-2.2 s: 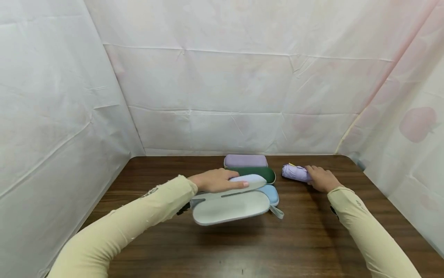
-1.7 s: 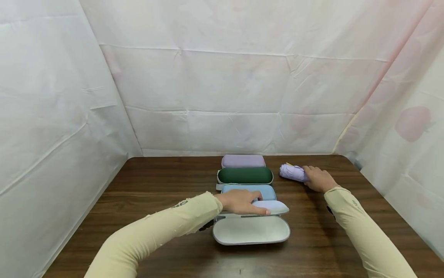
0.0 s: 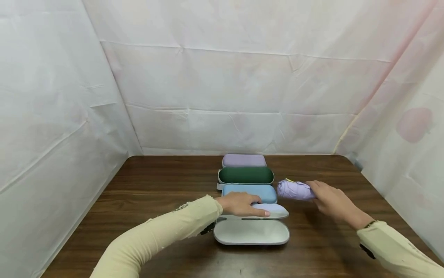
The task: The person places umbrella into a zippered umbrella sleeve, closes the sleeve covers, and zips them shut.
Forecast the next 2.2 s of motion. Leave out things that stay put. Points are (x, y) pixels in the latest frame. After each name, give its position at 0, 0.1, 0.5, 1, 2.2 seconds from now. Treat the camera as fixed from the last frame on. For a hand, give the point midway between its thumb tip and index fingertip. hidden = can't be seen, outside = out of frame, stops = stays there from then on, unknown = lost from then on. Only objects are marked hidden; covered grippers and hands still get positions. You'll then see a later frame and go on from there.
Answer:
folded purple umbrella: hidden (304, 194) (317, 213) (283, 229) (253, 233)

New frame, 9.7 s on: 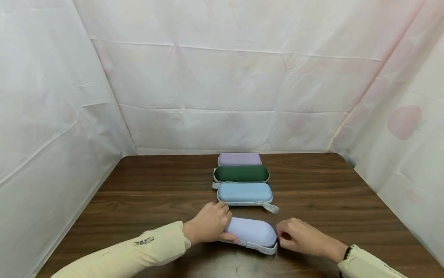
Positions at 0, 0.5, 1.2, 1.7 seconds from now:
left hand: (229, 234) (230, 234) (220, 232) (214, 229)
right hand: (281, 243) (273, 257) (264, 236) (265, 228)

